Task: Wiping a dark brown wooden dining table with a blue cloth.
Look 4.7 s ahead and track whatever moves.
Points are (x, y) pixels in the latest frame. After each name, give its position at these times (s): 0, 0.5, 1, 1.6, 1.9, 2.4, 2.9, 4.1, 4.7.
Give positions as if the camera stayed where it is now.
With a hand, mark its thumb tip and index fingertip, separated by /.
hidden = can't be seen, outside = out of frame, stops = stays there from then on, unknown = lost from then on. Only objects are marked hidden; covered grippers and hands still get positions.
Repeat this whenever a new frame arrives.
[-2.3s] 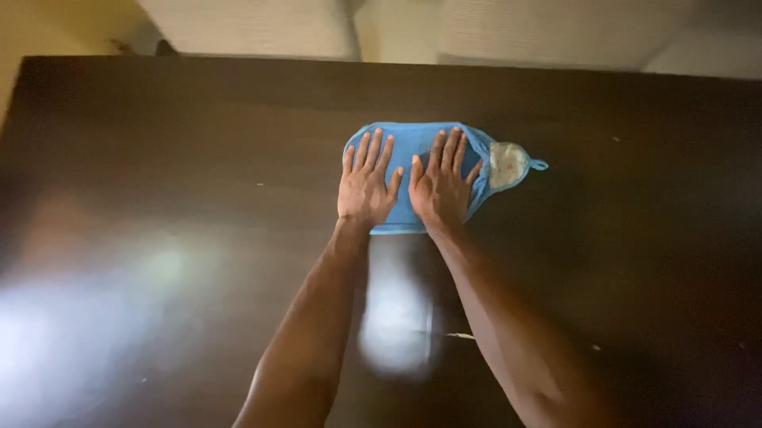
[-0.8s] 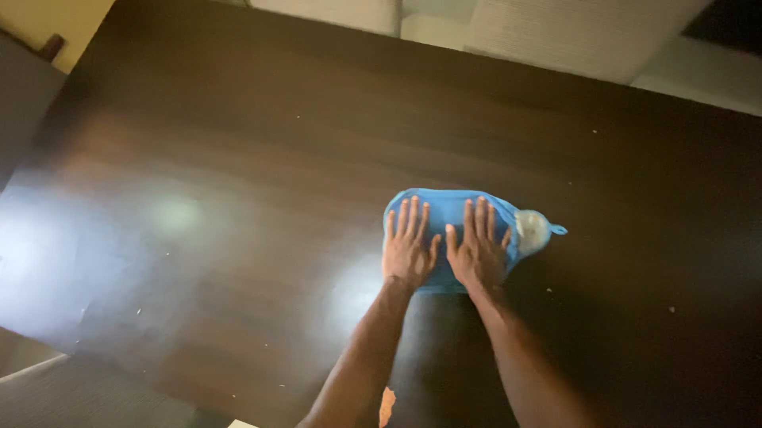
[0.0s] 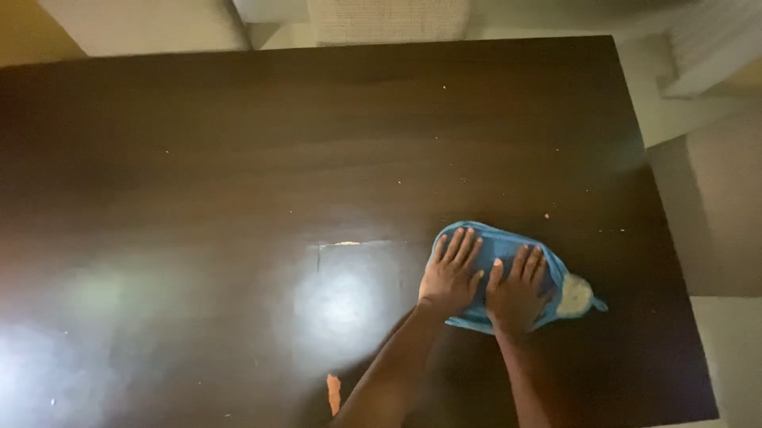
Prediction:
blue cloth with hanging loop: (500, 276) (471, 279) (356, 236) (245, 286) (264, 317) (370, 288) (510, 289) (415, 249) (268, 256)
left hand: (480, 271)/(474, 237) (456, 271)/(459, 239) (334, 234)/(322, 203) (228, 294)/(195, 279) (245, 328)/(208, 318) (350, 291)/(321, 270) (492, 288)/(478, 253) (400, 245)/(391, 213) (244, 260)/(217, 239)
right hand: (495, 263)/(525, 246) (472, 263)/(508, 257) (349, 222)/(378, 200) (239, 283)/(246, 246) (259, 318)/(258, 283) (364, 285)/(372, 250) (503, 282)/(529, 258) (410, 234)/(441, 219) (257, 250)/(273, 213)

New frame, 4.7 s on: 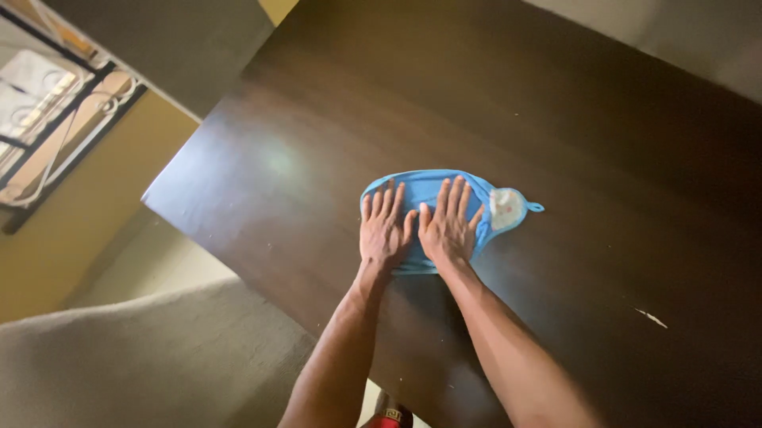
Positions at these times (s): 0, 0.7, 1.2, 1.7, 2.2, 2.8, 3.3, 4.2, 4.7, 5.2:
blue cloth with hanging loop: (433, 219) (396, 281) (494, 272) (646, 300) outside outside (754, 269) (757, 112) (753, 69) (680, 69)
left hand: (414, 213)/(400, 184) (380, 282)/(351, 261) (474, 268)/(454, 235) (630, 288)/(623, 246) (757, 372)/outside outside (742, 245)/(756, 203) (733, 96)/(743, 47) (734, 50)/(737, 3) (665, 53)/(657, 11)
right hand: (424, 207)/(452, 181) (388, 276)/(393, 243) (484, 264)/(506, 234) (641, 288)/(686, 270) outside outside (757, 245)/outside (749, 92)/outside (743, 48)/outside (676, 48)/(723, 22)

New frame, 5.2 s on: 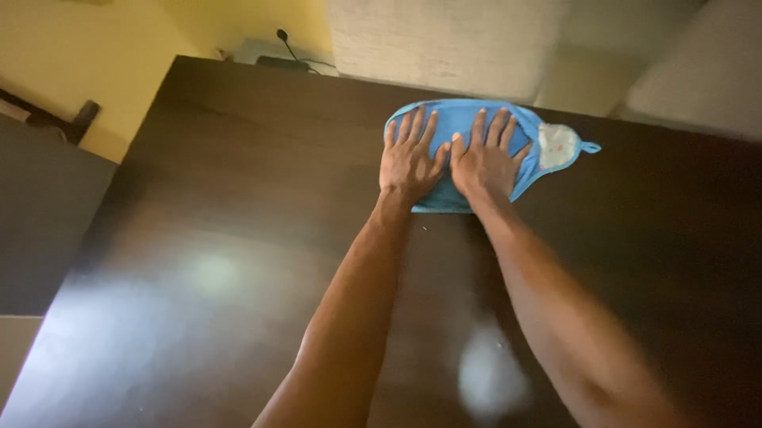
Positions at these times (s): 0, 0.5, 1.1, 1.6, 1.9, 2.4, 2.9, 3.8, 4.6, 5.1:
blue cloth with hanging loop: (468, 151) (387, 195) (337, 312) (353, 387) (378, 403) (475, 393) outside outside (421, 394) outside
left hand: (447, 144)/(432, 112) (366, 191)/(342, 162) (316, 319)/(291, 296) (331, 396)/(300, 367) (358, 410)/(326, 380) (452, 391)/(427, 354) outside/(580, 380) outside/(626, 419) (400, 404)/(377, 367) outside/(335, 422)
right hand: (458, 136)/(487, 110) (374, 183)/(394, 149) (321, 306)/(330, 267) (341, 377)/(346, 337) (367, 394)/(373, 353) (464, 379)/(482, 345) (608, 415)/(645, 392) outside (408, 380)/(430, 346) outside/(383, 392)

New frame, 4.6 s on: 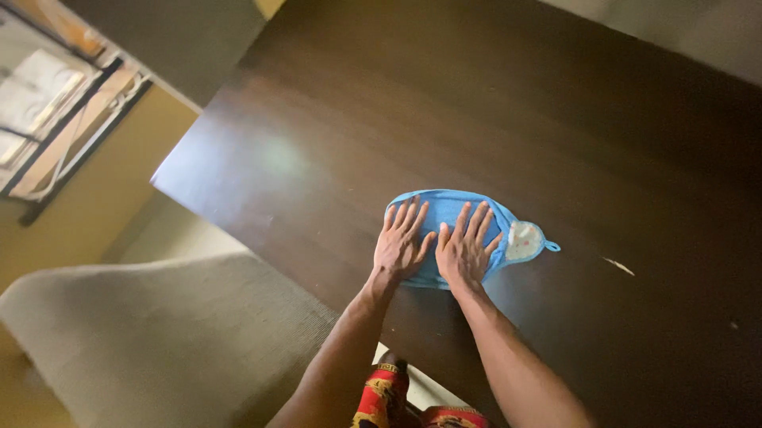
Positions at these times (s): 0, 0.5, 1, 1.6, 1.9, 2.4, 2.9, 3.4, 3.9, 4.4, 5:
blue cloth with hanging loop: (454, 237) (412, 266) (472, 277) (626, 307) (690, 334) (711, 338) (662, 254) (534, 207) (486, 233) (621, 285) outside
left hand: (435, 235)/(424, 202) (396, 267)/(375, 239) (456, 276)/(439, 243) (611, 299)/(602, 259) (677, 319)/(680, 278) (696, 321)/(717, 288) (641, 238)/(653, 200) (517, 204)/(508, 170) (478, 234)/(452, 208) (604, 285)/(590, 245) outside
right hand: (444, 227)/(471, 206) (405, 260)/(419, 232) (465, 268)/(485, 241) (618, 294)/(657, 277) (684, 319)/(731, 314) (711, 322)/outside (662, 234)/(713, 234) (526, 197)/(561, 174) (483, 229)/(494, 198) (612, 274)/(649, 248) outside

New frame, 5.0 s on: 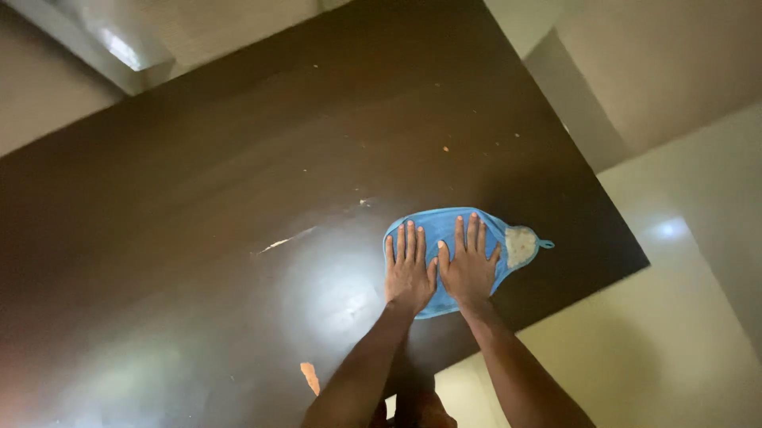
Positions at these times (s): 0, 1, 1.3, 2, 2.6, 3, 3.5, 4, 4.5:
blue cloth with hanging loop: (451, 257) (481, 214) (484, 196) (481, 137) (465, 86) (438, 56) (408, 39) (410, 34) (398, 13)
left hand: (434, 260)/(417, 230) (465, 210)/(448, 182) (467, 193)/(447, 166) (460, 133)/(441, 109) (449, 81)/(428, 58) (419, 50)/(398, 27) (391, 36)/(369, 13) (391, 32)/(370, 8) (382, 18)/outside
right hand: (440, 246)/(461, 220) (471, 202)/(495, 177) (472, 184)/(493, 158) (465, 126)/(487, 97) (451, 75)/(473, 44) (422, 45)/(442, 12) (393, 29)/outside (395, 24)/outside (384, 3)/outside

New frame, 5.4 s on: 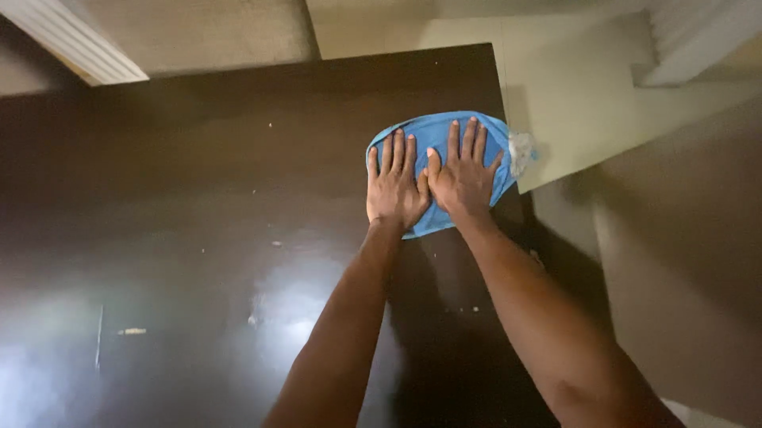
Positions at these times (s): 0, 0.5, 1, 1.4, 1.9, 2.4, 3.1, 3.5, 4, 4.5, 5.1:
blue cloth with hanging loop: (442, 169) (449, 223) (468, 302) (478, 355) (459, 392) (459, 401) (420, 400) (349, 393) (227, 414) (140, 418) (65, 390)
left hand: (424, 171)/(407, 135) (433, 226)/(417, 190) (450, 308)/(431, 269) (460, 362)/(438, 318) (442, 399)/(415, 357) (443, 409)/(415, 365) (389, 408)/(374, 363) (315, 408)/(300, 365) outside/(170, 397) outside/(75, 403) (21, 405)/outside
right hand: (430, 153)/(457, 122) (441, 210)/(466, 179) (457, 288)/(482, 255) (466, 338)/(490, 303) (449, 381)/(468, 342) (449, 389)/(469, 350) (402, 382)/(433, 350) (329, 380)/(360, 343) (209, 405)/(237, 362) (128, 415)/(154, 368) (52, 387)/(78, 339)

